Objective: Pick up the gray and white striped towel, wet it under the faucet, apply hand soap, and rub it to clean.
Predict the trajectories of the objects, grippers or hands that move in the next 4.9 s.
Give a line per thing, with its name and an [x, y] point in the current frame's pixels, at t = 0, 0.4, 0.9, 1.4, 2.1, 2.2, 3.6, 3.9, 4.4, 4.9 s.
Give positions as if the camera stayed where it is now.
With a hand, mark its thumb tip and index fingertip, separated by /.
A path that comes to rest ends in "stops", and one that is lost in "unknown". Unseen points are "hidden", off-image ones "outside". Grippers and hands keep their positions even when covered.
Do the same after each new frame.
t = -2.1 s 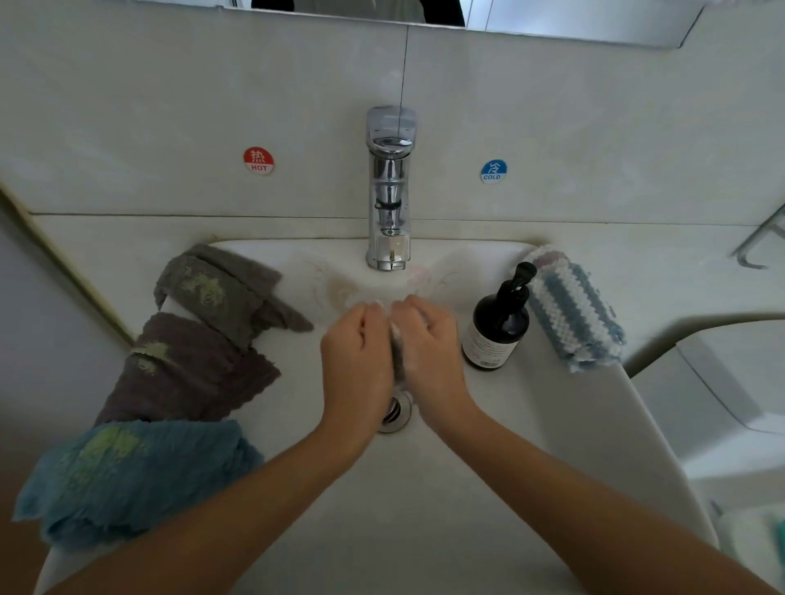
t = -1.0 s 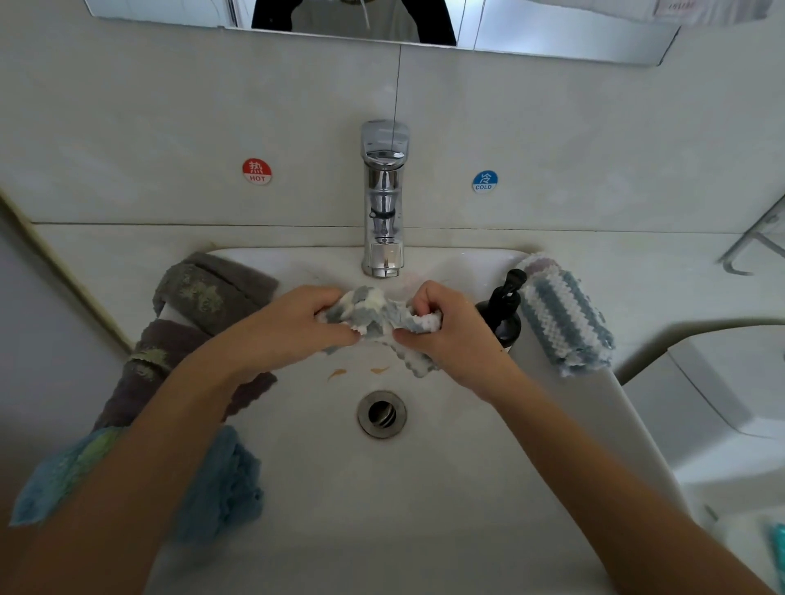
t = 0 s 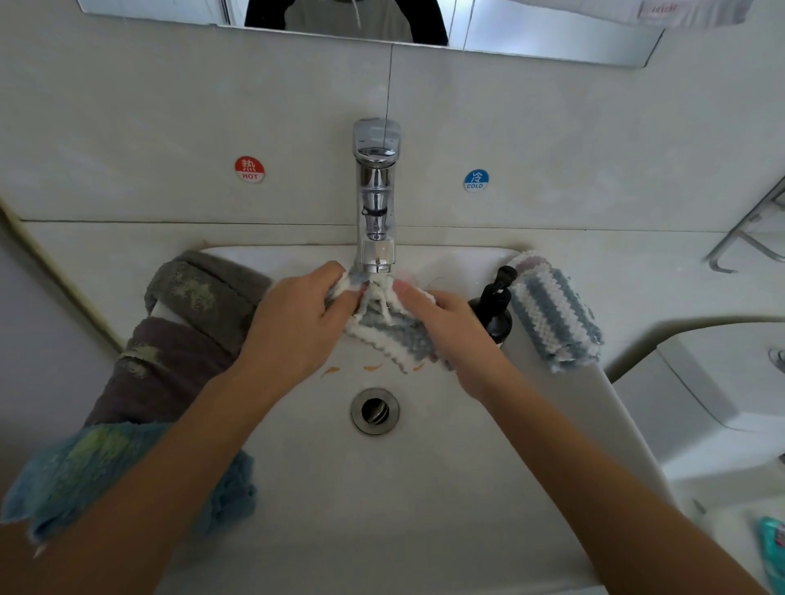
gray and white striped towel: [385, 319] [398, 312] [399, 324] [415, 340] [405, 325] [378, 333] [397, 333] [385, 336] [400, 316] [395, 334]
left hand: [356, 281]/[331, 305] [387, 301]/[386, 313] [377, 284]/[392, 323] [395, 306]/[412, 346] [384, 287]/[403, 326] [353, 263]/[373, 300] [381, 298]/[395, 342] [362, 287]/[376, 333] [387, 299]/[400, 344] [379, 296]/[382, 345]
right hand: [387, 279]/[399, 327] [412, 293]/[418, 301] [400, 297]/[399, 337] [400, 303]/[381, 317] [401, 295]/[385, 318] [382, 296]/[367, 329] [400, 286]/[387, 307] [380, 307]/[391, 346] [395, 302]/[372, 314] [392, 307]/[390, 329]

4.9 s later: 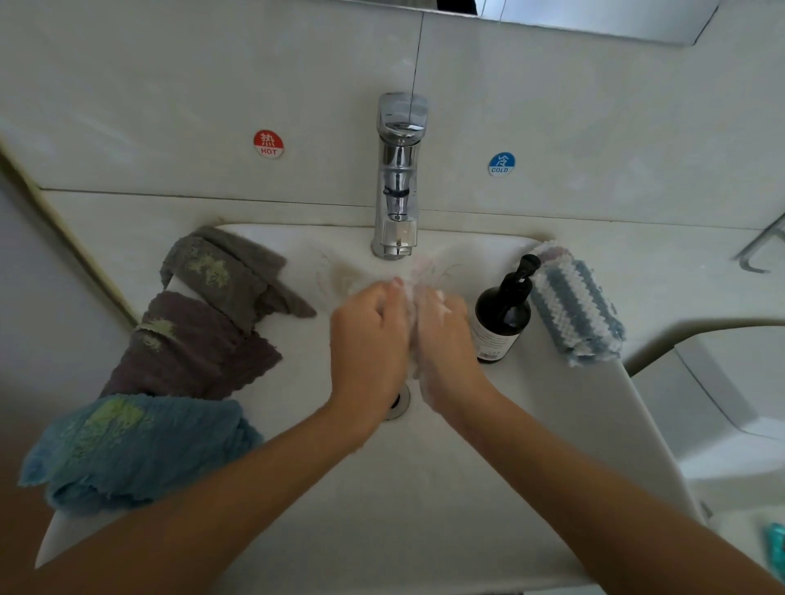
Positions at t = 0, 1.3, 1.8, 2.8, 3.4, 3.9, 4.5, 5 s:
gray and white striped towel: [412, 319] [410, 329] [407, 329] [399, 324] [406, 325] [388, 330] [398, 305] [404, 296]
left hand: [397, 280]/[399, 329] [393, 272]/[404, 321] [387, 263]/[396, 312] [371, 262]/[382, 309] [384, 272]/[390, 317] [360, 256]/[366, 301] [362, 243]/[345, 282] [366, 288]/[371, 287]
right hand: [410, 292]/[407, 314] [416, 291]/[402, 312] [410, 291]/[404, 333] [399, 299]/[401, 341] [406, 303]/[395, 341] [375, 273]/[374, 327] [425, 272]/[415, 266] [440, 269]/[442, 265]

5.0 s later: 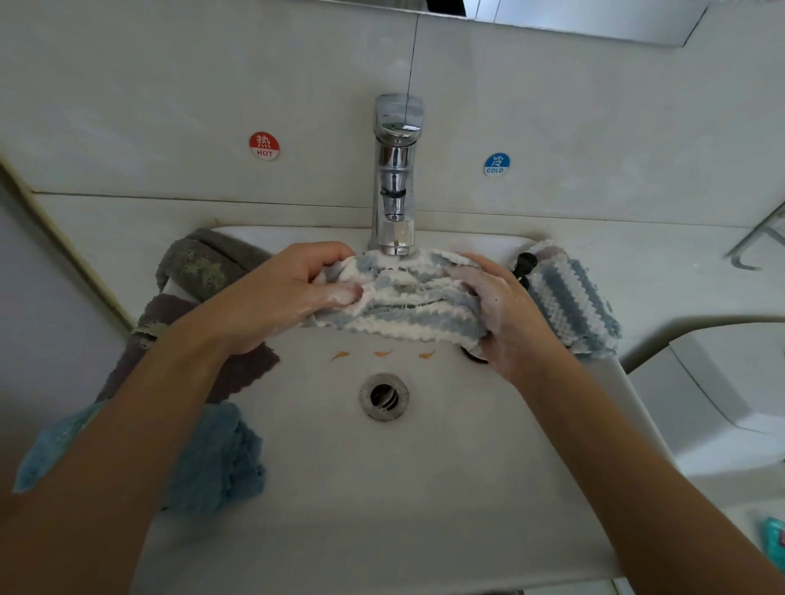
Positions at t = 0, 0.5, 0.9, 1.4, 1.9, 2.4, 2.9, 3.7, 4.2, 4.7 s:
gray and white striped towel: [402, 297] [398, 316] [399, 296] [392, 303] [394, 300] [393, 305] [403, 325] [399, 316] [400, 324] [395, 332]
left hand: [365, 289]/[369, 287] [335, 292]/[349, 294] [363, 313]/[365, 306] [394, 275]/[373, 273] [385, 298]/[382, 286] [386, 284]/[388, 270] [397, 264]/[404, 293] [402, 263]/[387, 292] [395, 333]/[408, 300] [375, 330]/[374, 300]
right hand: [437, 270]/[439, 265] [399, 300]/[412, 303] [434, 304]/[438, 301] [443, 309]/[415, 311] [412, 310]/[401, 274] [399, 288]/[403, 308] [413, 283]/[389, 317] [407, 276]/[406, 303] [402, 309]/[394, 291] [391, 324]/[403, 323]

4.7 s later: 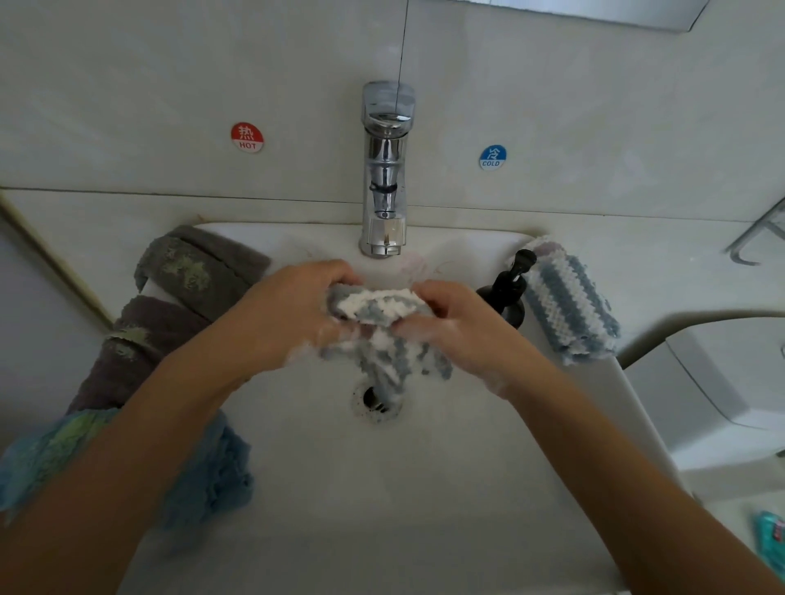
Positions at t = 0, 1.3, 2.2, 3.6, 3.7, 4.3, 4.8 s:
gray and white striped towel: [386, 335] [371, 320] [403, 328] [377, 358] [377, 359] [415, 356] [375, 365]
left hand: [366, 332]/[365, 301] [309, 300]/[309, 295] [379, 264]/[402, 288] [362, 241]/[356, 296] [363, 251]/[357, 300] [410, 283]/[412, 318] [349, 257]/[364, 300]
right hand: [382, 326]/[395, 326] [419, 288]/[416, 282] [421, 257]/[406, 282] [375, 291]/[364, 287] [372, 292]/[354, 307] [416, 275]/[419, 315] [374, 297]/[370, 340]

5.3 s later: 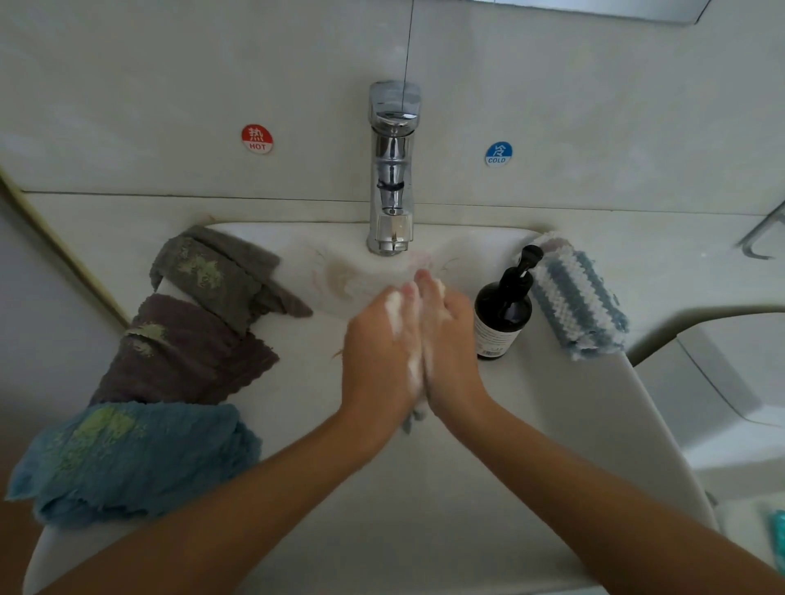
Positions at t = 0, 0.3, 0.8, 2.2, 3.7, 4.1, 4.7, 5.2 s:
gray and white striped towel: [421, 362] [425, 358] [392, 360] [373, 331] [394, 316] [423, 318] [411, 323] [415, 318]
left hand: [404, 277]/[423, 315] [413, 275]/[423, 321] [377, 251]/[389, 294] [333, 302]/[351, 312] [386, 317]/[388, 317] [410, 271]/[403, 297] [396, 256]/[405, 293] [395, 309]/[417, 312]
right hand: [413, 275]/[402, 309] [415, 269]/[409, 311] [397, 295]/[386, 329] [379, 360]/[395, 338] [425, 274]/[453, 288] [435, 250]/[429, 302] [406, 322]/[414, 319] [407, 282]/[394, 292]

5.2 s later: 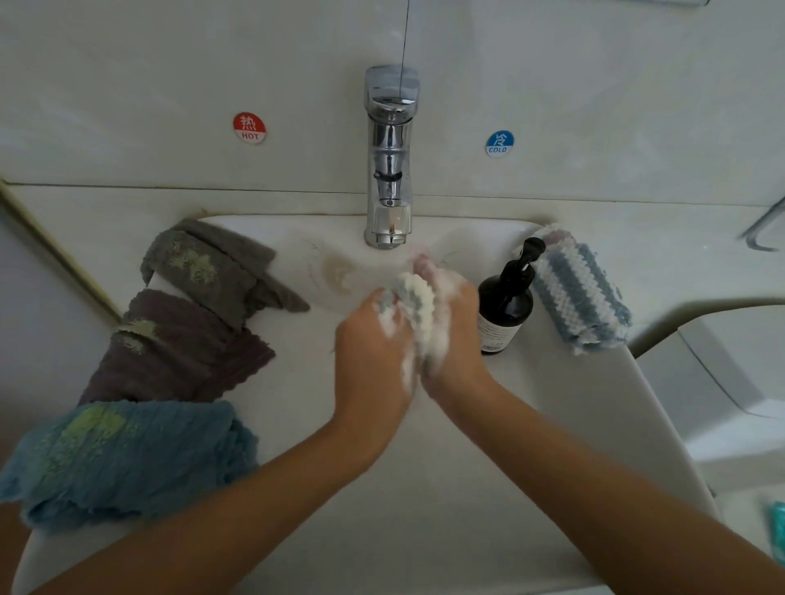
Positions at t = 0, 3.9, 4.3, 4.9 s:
gray and white striped towel: [413, 313] [398, 323] [389, 309] [419, 281]
left hand: [393, 304]/[416, 307] [392, 297]/[405, 316] [361, 247]/[358, 273] [400, 271]/[385, 265]
right hand: [406, 276]/[392, 286] [383, 286]/[382, 288] [369, 298]/[389, 287] [434, 254]/[427, 267]

